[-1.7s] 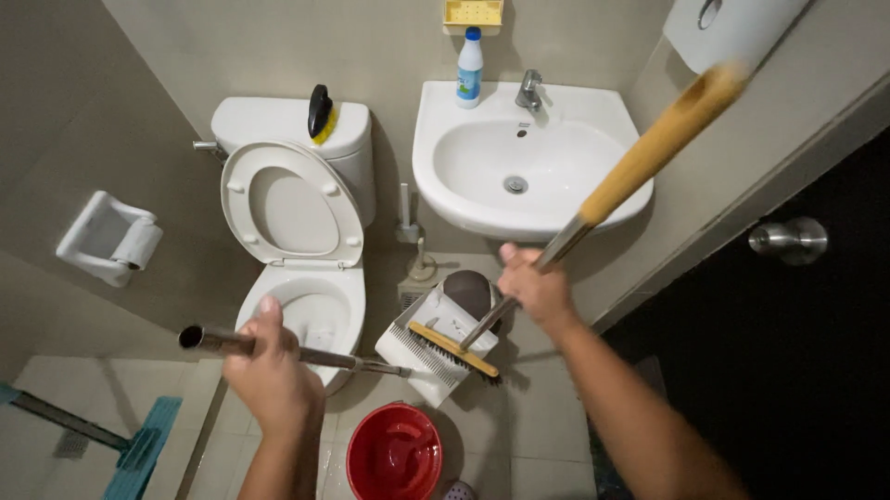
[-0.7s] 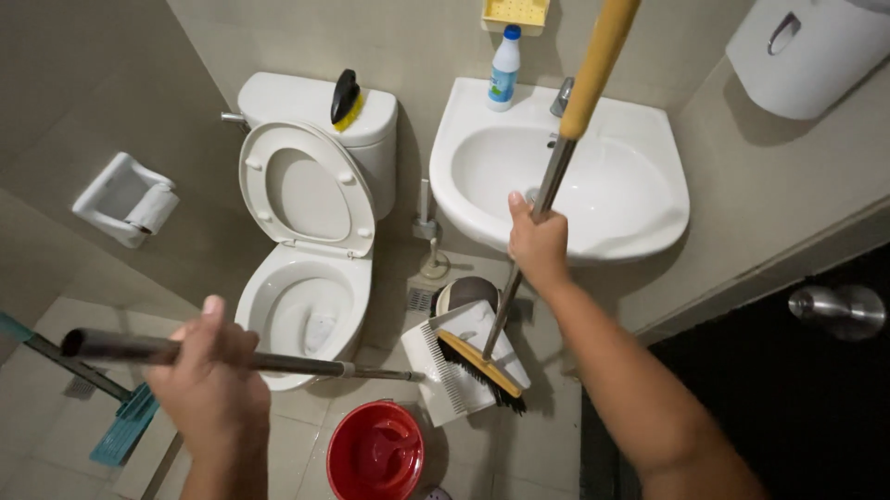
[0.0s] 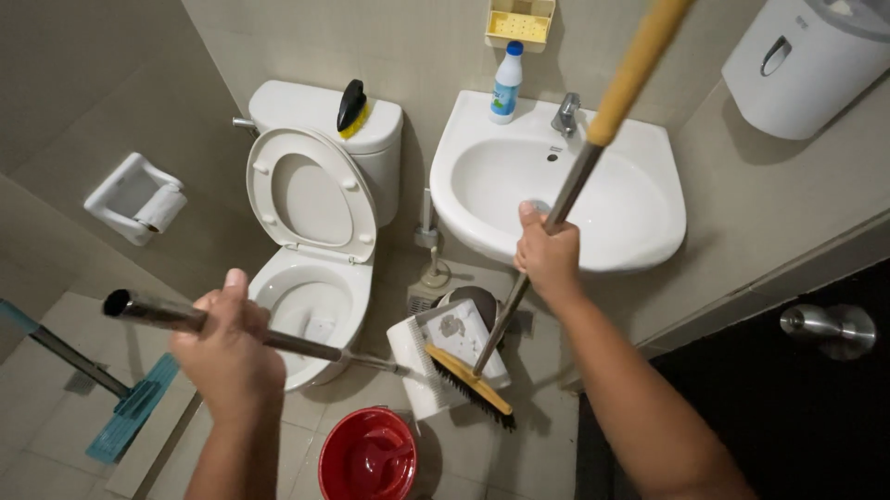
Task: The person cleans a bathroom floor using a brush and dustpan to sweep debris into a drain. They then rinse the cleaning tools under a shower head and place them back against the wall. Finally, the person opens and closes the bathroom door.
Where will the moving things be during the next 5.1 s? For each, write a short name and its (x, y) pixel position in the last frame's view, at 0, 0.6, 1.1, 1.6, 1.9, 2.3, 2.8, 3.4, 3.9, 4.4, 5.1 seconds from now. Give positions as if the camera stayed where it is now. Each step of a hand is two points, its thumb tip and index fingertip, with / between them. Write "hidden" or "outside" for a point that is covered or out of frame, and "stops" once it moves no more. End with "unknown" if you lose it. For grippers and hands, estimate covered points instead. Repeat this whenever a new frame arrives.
broom with yellow grip and head: (567, 197) (570, 165) (545, 188) (525, 199) (505, 186) (473, 209) (508, 202) (537, 206) (529, 229) (526, 244) (508, 285)
white long-handled dustpan: (424, 364) (402, 371) (400, 370) (391, 365) (406, 374) (426, 364) (436, 368) (438, 375) (426, 389) (426, 386) (416, 395)
left hand: (236, 276)/(232, 317) (177, 291)/(165, 336) (198, 274)/(191, 307) (258, 245)/(246, 291) (239, 242)/(225, 279) (258, 235)/(247, 273) (253, 222)/(244, 255) (248, 240)/(239, 270) (248, 239)/(244, 267) (245, 231)/(246, 255) (278, 198)/(296, 214)
right hand: (524, 205)/(534, 241) (536, 164)/(537, 194) (516, 187)/(510, 221) (491, 204)/(491, 237) (471, 203)/(483, 240) (446, 227)/(464, 259) (476, 211)/(493, 250) (499, 212)/(513, 253) (495, 240)/(508, 276) (487, 252)/(501, 289) (479, 278)/(495, 307)

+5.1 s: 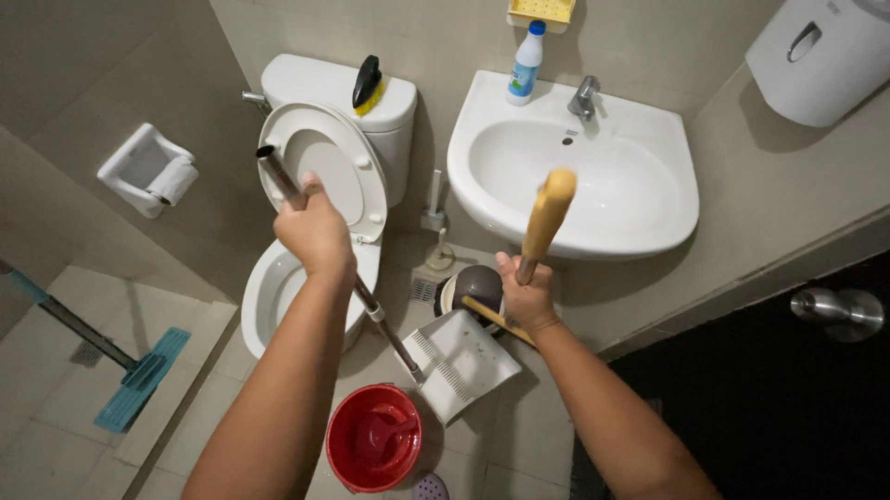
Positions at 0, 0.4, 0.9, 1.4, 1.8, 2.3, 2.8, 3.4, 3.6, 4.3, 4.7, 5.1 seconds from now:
broom with yellow grip and head: (528, 264) (523, 256) (513, 245) (514, 255) (494, 239) (518, 245) (514, 252) (506, 250) (511, 260) (428, 226) (337, 239) (79, 308)
white long-handled dustpan: (442, 368) (443, 367) (437, 366) (443, 376) (438, 368) (450, 370) (443, 373) (433, 366) (425, 362) (383, 381) (317, 440) outside
left hand: (308, 172)/(324, 190) (338, 154)/(356, 190) (347, 158)/(361, 181) (352, 144)/(369, 184) (355, 143)/(370, 180) (350, 150)/(366, 173) (309, 173)/(328, 197) (324, 186)/(339, 210) (286, 207)/(295, 218) (100, 246)/(109, 281) outside outside
right hand: (500, 257)/(515, 285) (494, 250)/(506, 281) (483, 253)/(502, 282) (486, 257)/(502, 286) (469, 258)/(497, 283) (489, 250)/(509, 278) (489, 253)/(503, 278) (476, 257)/(487, 287) (487, 259)/(503, 292) (397, 243)/(426, 279) (303, 271)/(343, 304) (32, 364)/(104, 397)

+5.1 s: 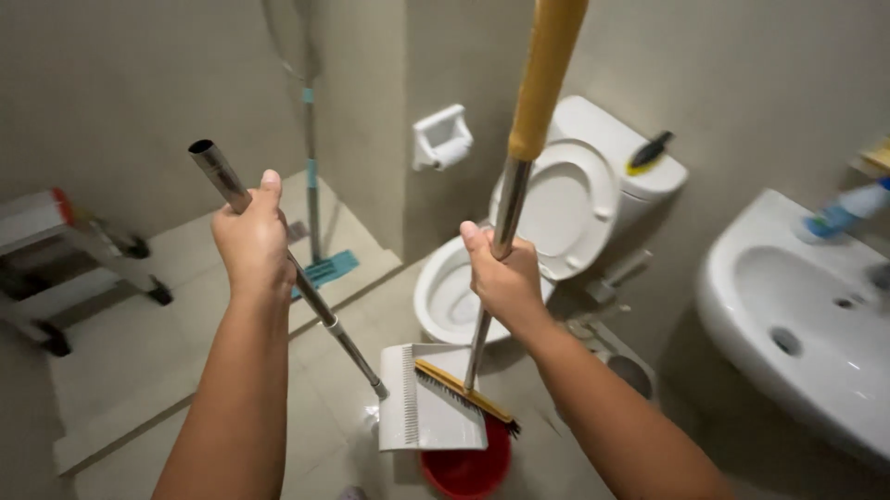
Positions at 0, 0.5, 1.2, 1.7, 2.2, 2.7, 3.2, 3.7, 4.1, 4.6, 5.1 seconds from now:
broom with yellow grip and head: (510, 208) (277, 195) (158, 151) (139, 99) (143, 86) (161, 87) (183, 79) (197, 112) (181, 120) (210, 153) (201, 138)
white long-handled dustpan: (412, 397) (208, 361) (124, 278) (118, 217) (136, 197) (143, 169) (157, 142) (184, 138) (193, 111) (213, 156) (207, 142)
left hand: (268, 175)/(266, 208) (28, 192)/(33, 221) outside (45, 152)/(49, 164) (105, 121)/(120, 139) (89, 95)/(104, 118) (93, 78)/(106, 92) (170, 115)/(173, 128) (177, 122)/(175, 114) (203, 157)/(201, 154) (197, 142)/(194, 139)
right hand: (468, 228)/(484, 270) (240, 211)/(259, 244) (121, 149)/(139, 180) (113, 103)/(127, 125) (115, 92)/(141, 109) (142, 94)/(148, 98) (168, 82)/(173, 85) (195, 113)/(199, 111) (177, 122)/(182, 117) (198, 117)/(202, 107) outside

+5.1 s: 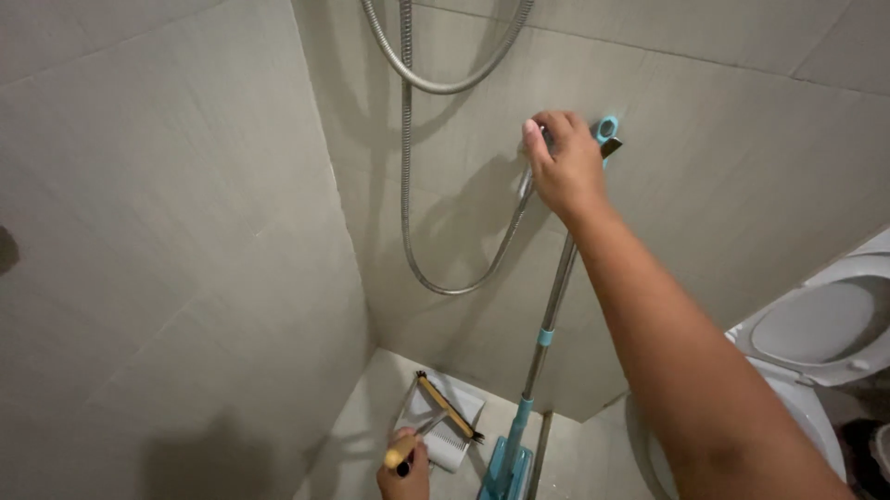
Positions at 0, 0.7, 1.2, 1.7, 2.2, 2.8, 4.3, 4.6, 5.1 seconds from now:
broom with yellow grip and head: (424, 428) (444, 475) (441, 468) (433, 467) (440, 451) (471, 419) (474, 398) (475, 398) (483, 417)
white long-handled dustpan: (439, 433) (468, 488) (463, 475) (441, 453) (417, 426) (423, 440) (470, 471) (476, 477) (468, 483)
chrome shower faucet lever: (545, 135) (577, 167) (609, 164) (632, 140) stops
left hand: (420, 438)/(414, 435) (438, 477)/(433, 474) (432, 479)/(431, 479) (435, 488)/(430, 485) (451, 493)/(437, 473) (462, 445)/(469, 439) (433, 419)/(438, 439) (442, 422)/(448, 446) (422, 458)/(430, 480)
right hand: (531, 127)/(536, 123) (581, 151)/(557, 149) (578, 133)/(560, 131) (510, 344)/(488, 332) (434, 463)/(429, 470) (481, 425)/(470, 409) (460, 404)/(461, 400) (466, 404)/(465, 399) (482, 414)/(481, 409)

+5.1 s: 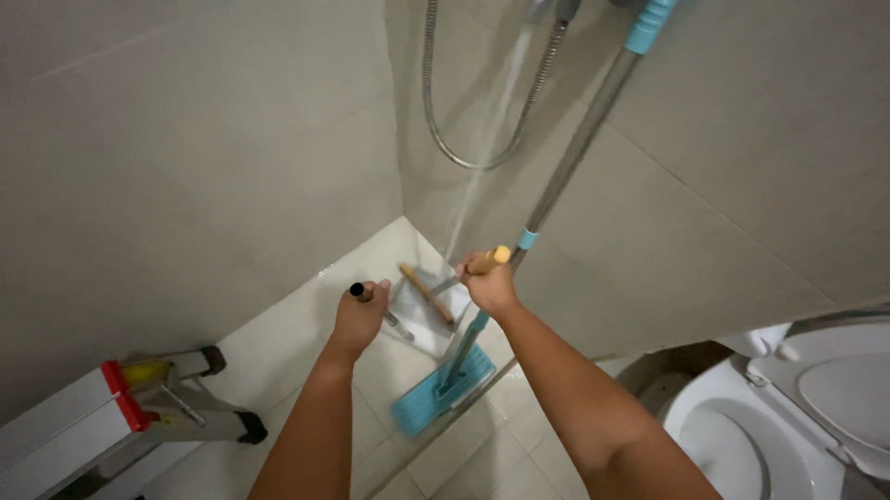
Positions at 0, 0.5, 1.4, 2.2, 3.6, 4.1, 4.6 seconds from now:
broom with yellow grip and head: (459, 278) (506, 264) (464, 286) (462, 286) (466, 297) (479, 294) (498, 276)
white long-handled dustpan: (420, 319) (422, 328) (423, 320) (412, 329) (364, 340) (359, 309) (436, 337)
left hand: (387, 283)/(388, 304) (396, 293)/(397, 314) (402, 294)/(404, 315) (359, 318)/(373, 325) (433, 277)/(427, 292) (434, 272)/(433, 278) (418, 298)/(419, 309)
right hand: (459, 274)/(460, 270) (503, 258)/(508, 258) (475, 267)/(481, 264) (464, 275)/(462, 274) (463, 295)/(458, 288) (476, 292)/(470, 285) (494, 270)/(490, 265)

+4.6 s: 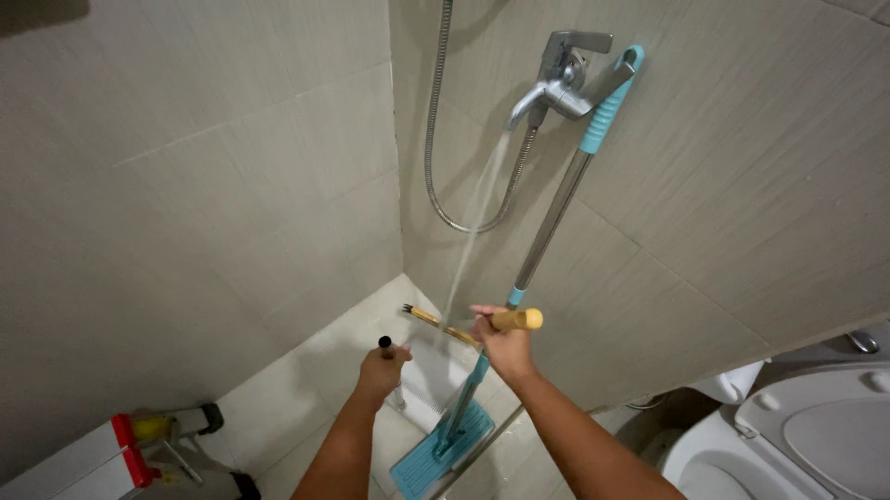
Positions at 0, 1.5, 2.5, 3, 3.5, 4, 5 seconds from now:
broom with yellow grip and head: (483, 324) (455, 345) (484, 333) (491, 316) (493, 298) (467, 333) (447, 353)
white long-handled dustpan: (424, 386) (397, 336) (429, 385) (439, 384) (467, 368) (456, 402) (446, 434)
left hand: (406, 346)/(407, 358) (410, 332)/(411, 349) (451, 329)/(445, 340) (478, 303)/(474, 303) (506, 258)/(501, 244) (474, 303)/(469, 296) (455, 310)/(449, 307)
right hand: (478, 318)/(474, 312) (444, 342)/(443, 349) (493, 320)/(490, 317) (490, 300)/(485, 300) (485, 281)/(477, 279) (558, 184)/(568, 169) (550, 186)/(622, 134)

